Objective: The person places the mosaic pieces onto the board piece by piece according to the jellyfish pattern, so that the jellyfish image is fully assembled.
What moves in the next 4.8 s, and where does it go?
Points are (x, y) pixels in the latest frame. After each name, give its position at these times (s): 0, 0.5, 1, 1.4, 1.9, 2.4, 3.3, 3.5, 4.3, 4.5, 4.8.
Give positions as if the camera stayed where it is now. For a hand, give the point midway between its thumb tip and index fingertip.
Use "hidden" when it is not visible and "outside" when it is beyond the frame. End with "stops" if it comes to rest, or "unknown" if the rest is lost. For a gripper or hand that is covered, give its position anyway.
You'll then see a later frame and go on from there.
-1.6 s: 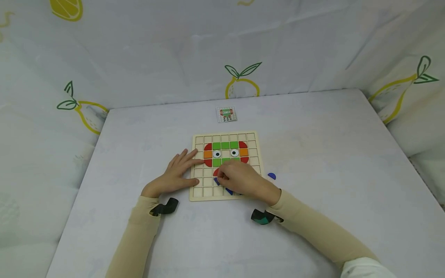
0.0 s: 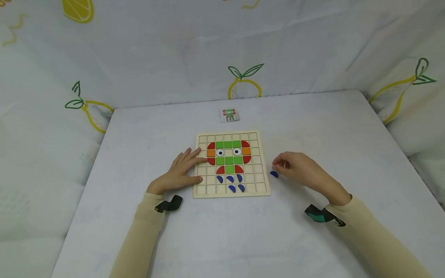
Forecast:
blue semicircle mosaic piece: (274, 174) (273, 174) (274, 174) (272, 170) (253, 161) (232, 165) (221, 191) stops
right hand: (280, 169) (281, 173) (280, 177) (278, 173) (259, 165) (237, 168) (224, 189) (225, 189) (236, 185) (239, 183) (245, 182)

